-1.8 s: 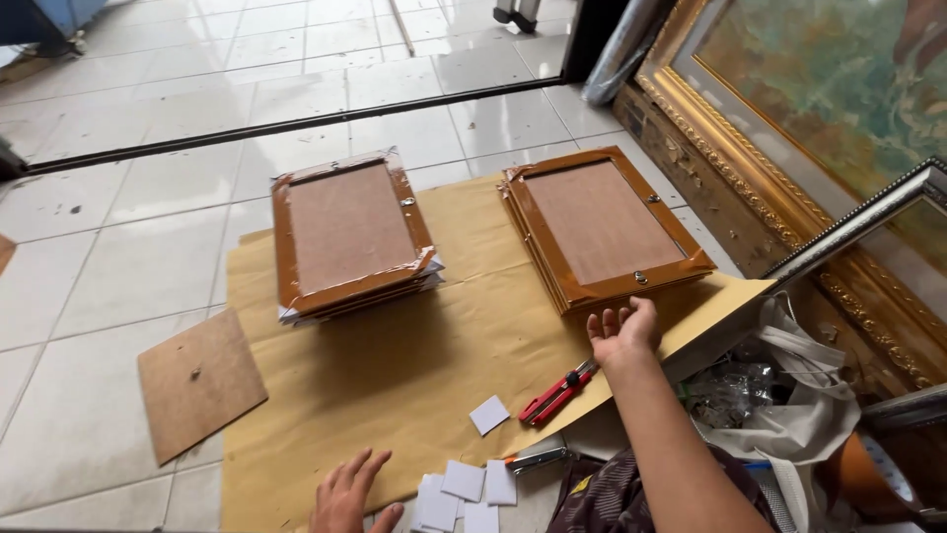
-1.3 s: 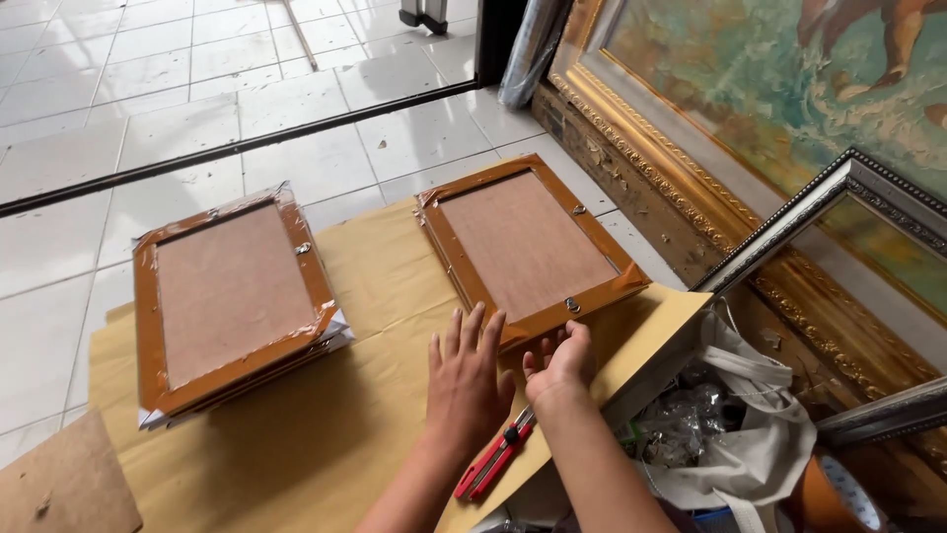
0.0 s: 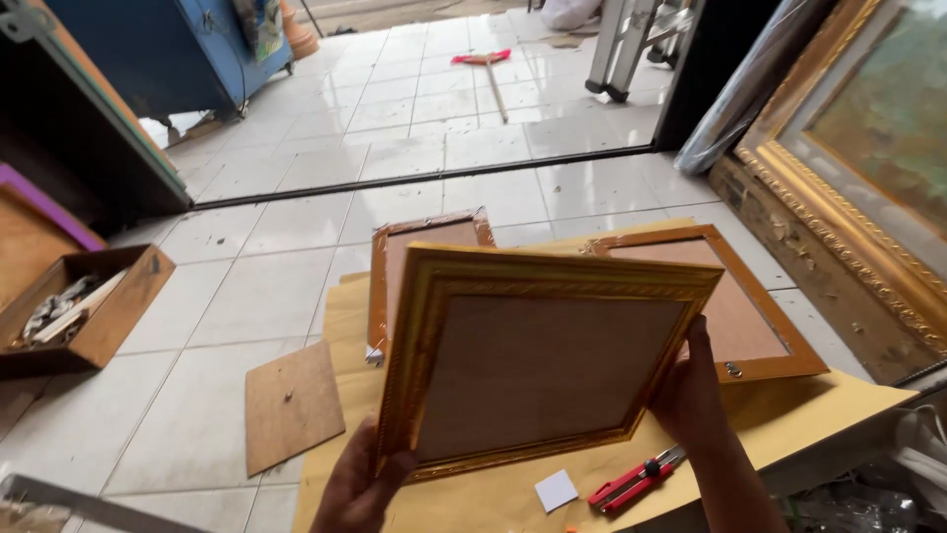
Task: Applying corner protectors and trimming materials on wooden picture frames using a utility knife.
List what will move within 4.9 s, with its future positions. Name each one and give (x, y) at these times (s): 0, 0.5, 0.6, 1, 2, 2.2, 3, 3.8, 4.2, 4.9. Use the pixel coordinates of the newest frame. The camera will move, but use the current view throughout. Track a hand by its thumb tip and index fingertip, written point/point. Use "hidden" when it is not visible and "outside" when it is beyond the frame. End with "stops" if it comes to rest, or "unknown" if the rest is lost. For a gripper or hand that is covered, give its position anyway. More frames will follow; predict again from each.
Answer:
gold wooden picture frame: (545, 370) (430, 432) (428, 436) (430, 443) (382, 470) (385, 459) (378, 457) (377, 466) stops
white paper square: (556, 490) (556, 490) (556, 490) (556, 490) (571, 408) (577, 358) (528, 407) (528, 417) (532, 414) (537, 416)
left hand: (409, 461)/(417, 422) (276, 466)/(324, 451) (256, 470)/(301, 445) (246, 486)/(204, 468) (505, 462)/(497, 432) (508, 438)/(491, 415) (532, 430)/(502, 413) (536, 441)/(504, 424) (536, 443)/(504, 425) (527, 443)/(506, 430)
right hand: (701, 320)/(655, 311) (571, 389)/(544, 382) (550, 415)/(542, 394) (568, 411)/(536, 416) (578, 435)/(570, 418) (585, 377)/(596, 344) (541, 427)/(562, 413) (546, 434)/(566, 414) (551, 435)/(572, 415) (559, 422)/(579, 416)

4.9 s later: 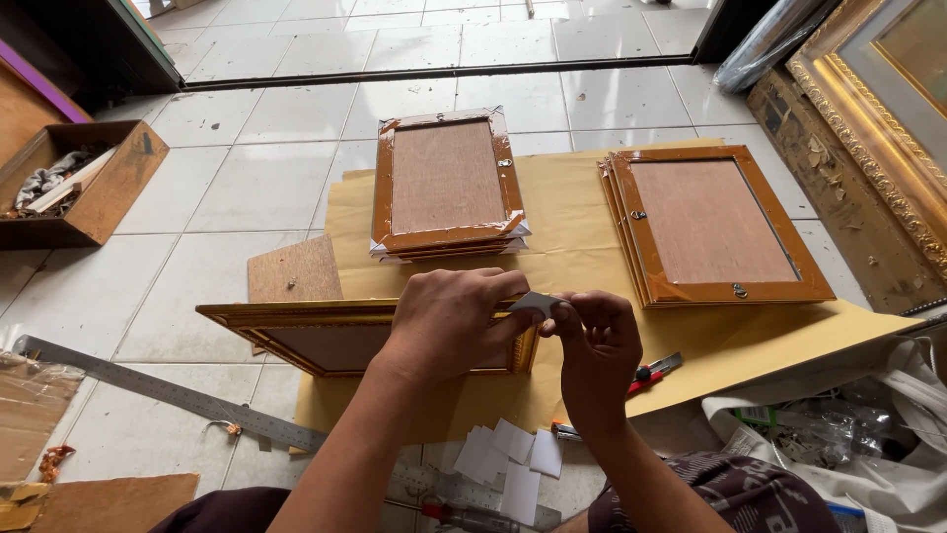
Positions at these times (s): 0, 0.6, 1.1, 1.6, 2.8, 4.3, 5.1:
gold wooden picture frame: (379, 341) (378, 341) (378, 339) (362, 366) (311, 486) (286, 430) (274, 456)
metal stapler with orange tip: (567, 432) (567, 432) (567, 432) (559, 435) (536, 528) (530, 466) (552, 503)
white paper square: (534, 305) (529, 303) (530, 299) (529, 327) outside (495, 425) (481, 483)
left hand: (526, 318)/(506, 307) (537, 318)/(502, 303) (529, 311)/(531, 292) (518, 341)/(507, 319) (490, 531)/(489, 527) (469, 448)/(461, 436) (469, 485)/(472, 470)
right hand: (559, 303)/(579, 298) (543, 319)/(547, 294) (541, 308)/(538, 293) (555, 442)/(562, 417) outside/(523, 464) (495, 441)/(502, 399) (536, 410)/(540, 457)

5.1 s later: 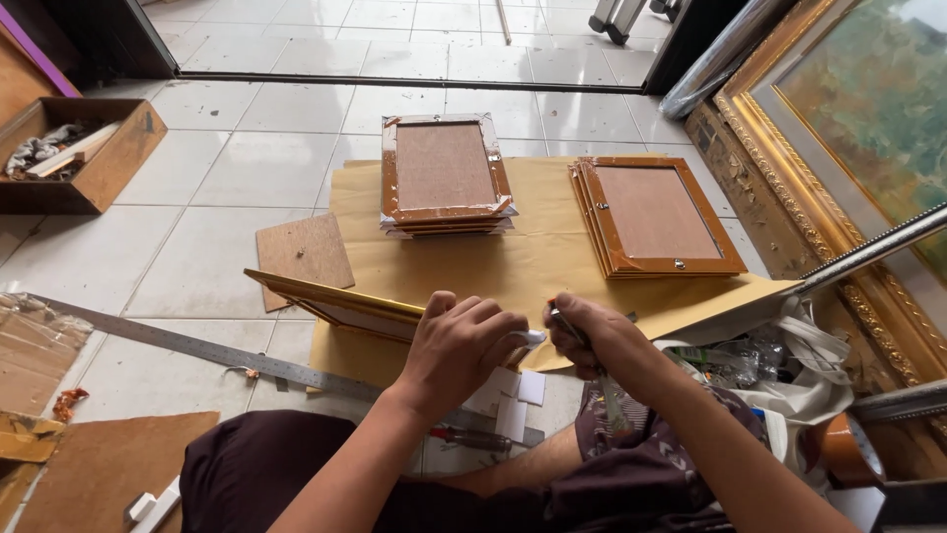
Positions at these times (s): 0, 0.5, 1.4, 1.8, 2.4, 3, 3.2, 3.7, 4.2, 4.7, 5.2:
gold wooden picture frame: (388, 317) (368, 346) (369, 340) (393, 320) (448, 291) (409, 288) (411, 292) (401, 288) stops
metal stapler with orange tip: (580, 343) (524, 379) (527, 361) (543, 315) (610, 303) (504, 352) (504, 356) (503, 252) (544, 256) (604, 252) (496, 352)
white paper square: (530, 339) (521, 390) (513, 380) hidden hidden hidden hidden hidden hidden hidden hidden
left hand: (525, 335)/(525, 327) (513, 389)/(515, 373) (503, 383)/(488, 367) (274, 302)/(203, 312) (398, 277)/(345, 293) (507, 242)/(440, 251) (457, 168)/(478, 203) (435, 118)/(472, 187) (444, 120)/(470, 184) (483, 155)/(466, 202) (491, 229)/(469, 218)
right hand: (564, 297)/(565, 330) (528, 405)/(509, 356) (512, 386)/(496, 346) (517, 322)/(513, 308) (594, 254)/(593, 255) (504, 378)/(504, 348) (508, 376)/(505, 352) (475, 246)/(474, 234) (516, 223)/(519, 218) (571, 258)/(604, 221) (500, 380)/(490, 350)

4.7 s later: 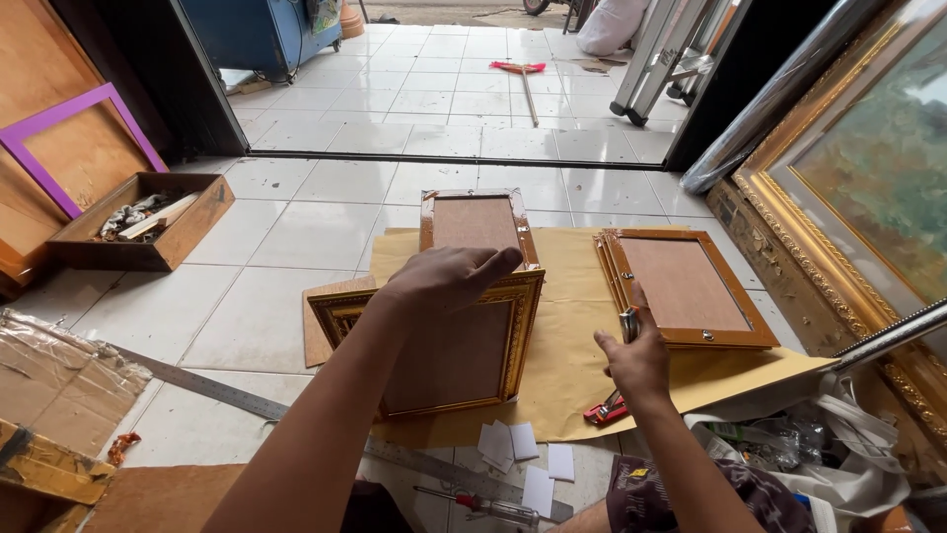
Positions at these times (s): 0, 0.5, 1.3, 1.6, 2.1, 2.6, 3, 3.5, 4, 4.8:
gold wooden picture frame: (441, 352) (439, 351) (436, 356) (434, 377) (433, 361) (433, 358) (431, 362) (414, 383) (400, 462) (399, 482)
metal stapler with orange tip: (629, 329) (524, 425) (607, 356) (567, 383) (589, 348) (576, 349) (563, 339) (593, 381) (638, 474) (559, 513)
white paper square: hidden hidden (582, 287) (530, 319) (539, 307) (543, 303) (545, 298) (550, 338) (558, 459) (550, 526)
white paper square: (522, 441) (526, 430) (531, 419) (536, 431) stops
left hand: (515, 240)/(497, 278) (521, 305)/(500, 293) (495, 330)/(498, 308) (495, 345)/(524, 308) (545, 323)/(516, 306) (544, 311)/(517, 303) (545, 311)/(513, 301) (549, 337)/(548, 338) (546, 462)/(554, 438) outside/(535, 498)
right hand: (598, 333)/(628, 297) (527, 455)/(516, 421) (585, 304)/(593, 289) (554, 337)/(548, 330) (548, 326)/(564, 319) (548, 321)/(562, 302) (541, 320)/(558, 297) (556, 350)/(547, 356) (602, 411)/(609, 454) outside/(549, 485)

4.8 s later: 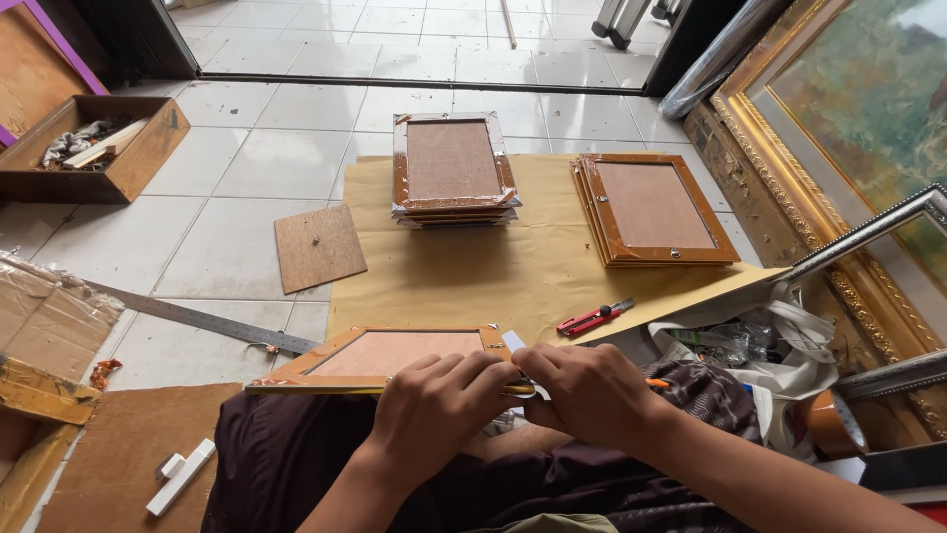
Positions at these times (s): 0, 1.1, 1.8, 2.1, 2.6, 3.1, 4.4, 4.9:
gold wooden picture frame: (385, 358) (373, 238) (378, 236) (374, 256) (367, 290) (366, 262) (414, 273) (414, 264)
metal stapler with orange tip: (530, 385) (547, 253) (537, 206) (514, 254) (506, 309) (521, 249) hidden (479, 331)
white paper square: (521, 388) (510, 239) (510, 231) (507, 266) (504, 316) (499, 252) hidden hidden
white paper square: (470, 341) (470, 341) (470, 341) (470, 341) (470, 341) (470, 341) (470, 341) (519, 288)
left hand: (511, 397)/(508, 366) (500, 238)/(496, 236) (491, 235)/(497, 220) (497, 269)/(493, 257) (489, 318)/(484, 304) (490, 250)/(489, 235) (451, 276)/(428, 259) (451, 265)/(419, 253)
right hand: (528, 404)/(521, 361) (510, 227)/(524, 235) (533, 209)/(535, 234) (513, 279)/(515, 248) (499, 326)/(503, 294) (503, 266)/(498, 240) (480, 357)/(463, 320) (481, 361)/(474, 321)

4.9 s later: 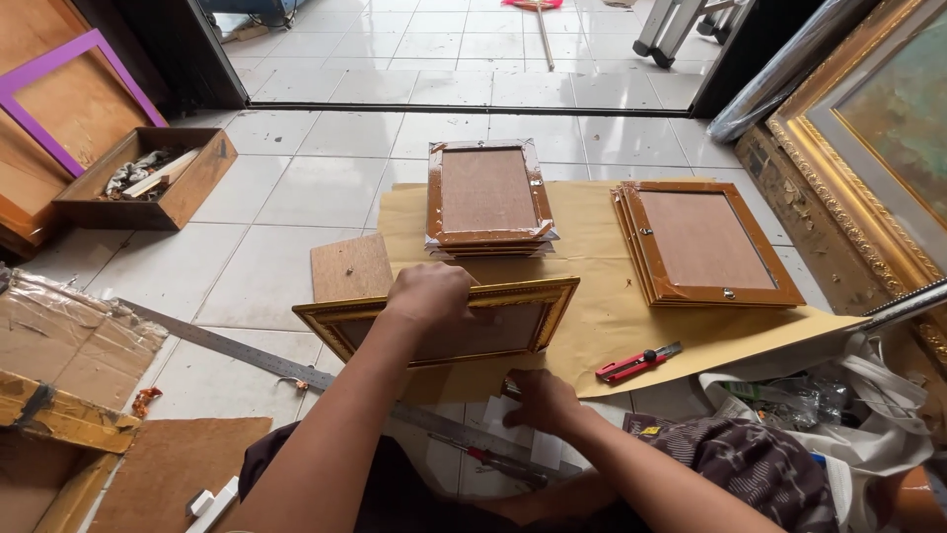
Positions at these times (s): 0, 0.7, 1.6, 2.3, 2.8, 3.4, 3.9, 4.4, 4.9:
gold wooden picture frame: (444, 326) (458, 311) (449, 313) (454, 310) (446, 326) (430, 378) (418, 386) (406, 366) (407, 330)
metal stapler with orange tip: (512, 391) (649, 324) (598, 321) (604, 311) (606, 340) (586, 393) (567, 414) (587, 386) (584, 355)
white paper square: (557, 344) (647, 257) (588, 265) (591, 252) (592, 288) (573, 415) (561, 428) (553, 395) (545, 328)
left hand: (483, 328)/(449, 313) (519, 289)/(508, 272) (566, 314)/(558, 278) (579, 293)/(540, 277) (586, 310)/(578, 299) (541, 414)/(547, 396) (535, 426)/(542, 406) (548, 402)/(544, 384) (533, 340)/(534, 311)
right hand: (514, 426)/(507, 379) (649, 274)/(647, 278) (586, 294)/(583, 292) (575, 292)/(590, 268) (582, 321)/(575, 316) (580, 407)/(590, 382) (566, 436)/(562, 396) (553, 404)/(559, 387) (544, 322)/(560, 324)

